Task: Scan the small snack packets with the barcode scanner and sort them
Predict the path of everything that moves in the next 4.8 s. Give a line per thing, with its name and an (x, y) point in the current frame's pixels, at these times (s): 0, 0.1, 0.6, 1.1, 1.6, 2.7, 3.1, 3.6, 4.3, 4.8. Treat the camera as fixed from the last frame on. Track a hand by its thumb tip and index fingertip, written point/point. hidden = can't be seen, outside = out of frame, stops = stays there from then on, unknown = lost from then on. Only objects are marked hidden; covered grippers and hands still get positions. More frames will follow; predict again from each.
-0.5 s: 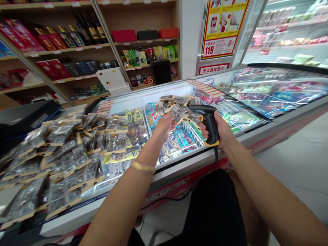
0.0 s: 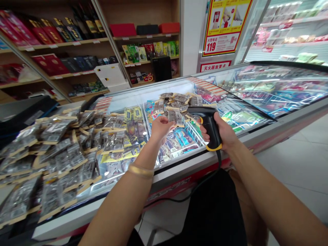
black and yellow barcode scanner: (209, 124) (209, 125) (206, 126) (203, 126) (155, 124) (147, 128) (204, 117) (202, 122) (199, 127) (199, 128)
small brown snack packet: (175, 117) (176, 113) (169, 108) (167, 109) (75, 105) hidden hidden hidden hidden hidden
small brown snack packet: hidden hidden hidden hidden hidden hidden hidden (170, 123) (161, 113) (164, 115)
left hand: (175, 122)/(169, 121) (174, 121)/(168, 117) (169, 116)/(166, 111) (168, 116)/(165, 111) (73, 116)/(66, 104) (76, 118)/(77, 108) (166, 120)/(166, 115) (172, 124)/(171, 119) (162, 112)/(163, 117) (162, 113)/(164, 116)
right hand: (213, 110)/(199, 121) (212, 112)/(198, 122) (208, 113)/(196, 124) (206, 114)/(195, 125) (153, 109)/(149, 125) (145, 110)/(138, 128) (206, 103)/(194, 114) (206, 110)/(193, 119) (202, 116)/(190, 127) (200, 117)/(194, 129)

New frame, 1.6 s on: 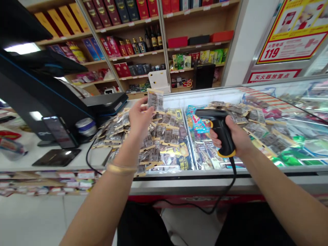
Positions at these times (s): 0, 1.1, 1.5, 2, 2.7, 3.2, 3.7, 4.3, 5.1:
black and yellow barcode scanner: (220, 128) (210, 129) (276, 132) (272, 137) (268, 142) (267, 142) (266, 138) (186, 122) (228, 123)
small brown snack packet: hidden hidden hidden (221, 129) (215, 118) (217, 120) (212, 115) (134, 104) hidden
left hand: (154, 108)/(150, 99) (156, 110)/(156, 103) (219, 126)/(218, 121) (223, 131)/(221, 126) (217, 117)/(215, 122) (215, 118)/(216, 122) (209, 115)/(209, 116) (132, 103)/(133, 105) (183, 106)/(182, 101)
right hand: (224, 114)/(211, 127) (212, 113)/(200, 128) (285, 117)/(260, 127) (286, 124)/(255, 132) (279, 131)/(251, 139) (275, 131)/(256, 143) (273, 126)/(249, 135) (187, 108)/(177, 122) (233, 107)/(218, 121)

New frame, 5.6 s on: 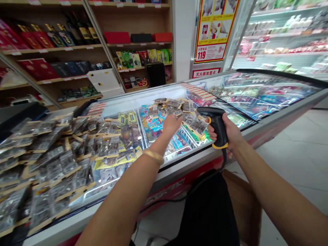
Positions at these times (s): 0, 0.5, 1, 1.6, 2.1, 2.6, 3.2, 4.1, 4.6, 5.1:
black and yellow barcode scanner: (217, 123) (209, 124) (184, 133) (184, 134) (138, 135) (139, 136) (230, 126) (178, 126) (175, 135) (175, 133)
small brown snack packet: (188, 118) (175, 122) (151, 120) (149, 120) (98, 136) (99, 136) hidden hidden hidden hidden
small brown snack packet: hidden hidden hidden hidden hidden hidden (201, 127) (143, 122) (143, 124) (134, 122)
right hand: (221, 109)/(210, 122) (212, 111)/(200, 123) (181, 120)/(174, 132) (182, 121)/(176, 132) (134, 121)/(129, 136) (137, 121)/(128, 135) (236, 112)/(222, 124) (180, 113)/(170, 125) (172, 123)/(164, 133) (171, 121)/(165, 133)

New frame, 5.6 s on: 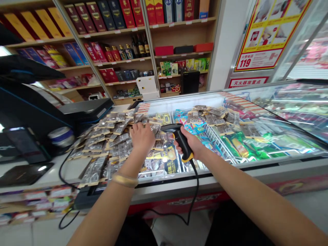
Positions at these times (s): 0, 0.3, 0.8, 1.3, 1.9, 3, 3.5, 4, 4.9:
black and yellow barcode scanner: (179, 137) (183, 136) (224, 121) (225, 123) (224, 126) (216, 126) (173, 132) (176, 133) (223, 125)
small brown snack packet: (145, 127) (154, 124) hidden hidden hidden hidden hidden hidden hidden
small brown snack packet: (193, 116) (193, 116) (193, 116) (192, 116) (191, 110) (179, 110) (149, 127) (152, 128) hidden
left hand: (150, 131)/(148, 127) (152, 128)/(153, 123) (188, 120)/(184, 116) (195, 123)/(187, 118) (186, 116)/(187, 113) (174, 115)/(171, 107) (145, 130)/(146, 126) (159, 132)/(153, 126) (184, 121)/(181, 117)
right hand: (182, 126)/(171, 135) (185, 123)/(174, 133) (230, 109)/(216, 118) (230, 110)/(215, 119) (227, 114)/(213, 123) (218, 114)/(208, 124) (173, 119)/(166, 131) (176, 123)/(168, 132) (228, 113)/(214, 122)

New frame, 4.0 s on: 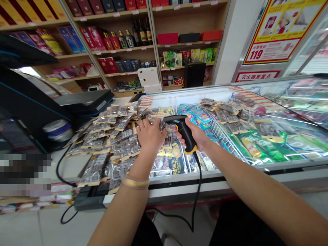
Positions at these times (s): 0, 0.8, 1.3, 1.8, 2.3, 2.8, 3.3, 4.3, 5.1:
black and yellow barcode scanner: (183, 130) (239, 122) (266, 130) (264, 136) (264, 138) (261, 139) (222, 126) (217, 122) (269, 128)
small brown snack packet: hidden hidden (219, 112) (217, 116) (215, 114) (214, 114) (169, 110) hidden hidden
left hand: (164, 128)/(158, 121) (193, 116)/(189, 112) (221, 114)/(219, 114) (212, 120)/(211, 121) (211, 118)/(211, 117) (211, 119)/(210, 117) (163, 114)/(160, 105) (178, 118)/(180, 114) (219, 115)/(212, 113)
right hand: (184, 118)/(175, 128) (245, 108)/(229, 118) (277, 114)/(253, 123) (269, 120)/(247, 131) (268, 123)/(246, 135) (268, 124)/(245, 136) (224, 110)/(210, 125) (221, 105)/(206, 118) (280, 113)/(257, 124)

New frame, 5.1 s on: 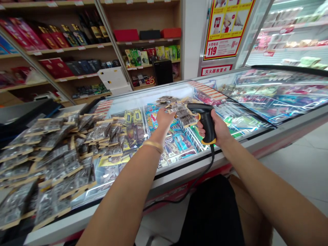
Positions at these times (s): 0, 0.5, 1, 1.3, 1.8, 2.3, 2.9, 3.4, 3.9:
black and yellow barcode scanner: (206, 120) (203, 123) (198, 131) (197, 132) (199, 131) (144, 132) (146, 134) (216, 119) (214, 123)
small brown snack packet: (173, 110) (167, 118) (163, 123) (162, 123) (162, 122) (96, 121) hidden hidden hidden
left hand: (175, 113)/(169, 111) (162, 114)/(159, 117) (160, 112)/(156, 117) (159, 112)/(155, 117) (156, 112)/(155, 116) (91, 112)/(90, 104) (97, 118)/(105, 115) (178, 120)/(177, 118) (191, 122)/(182, 116)
right hand: (211, 106)/(198, 117) (205, 110)/(196, 122) (196, 119)/(188, 131) (195, 120)/(187, 133) (197, 119)/(190, 131) (140, 118)/(136, 133) (142, 118)/(137, 135) (217, 105)/(206, 119) (218, 108)/(204, 120)

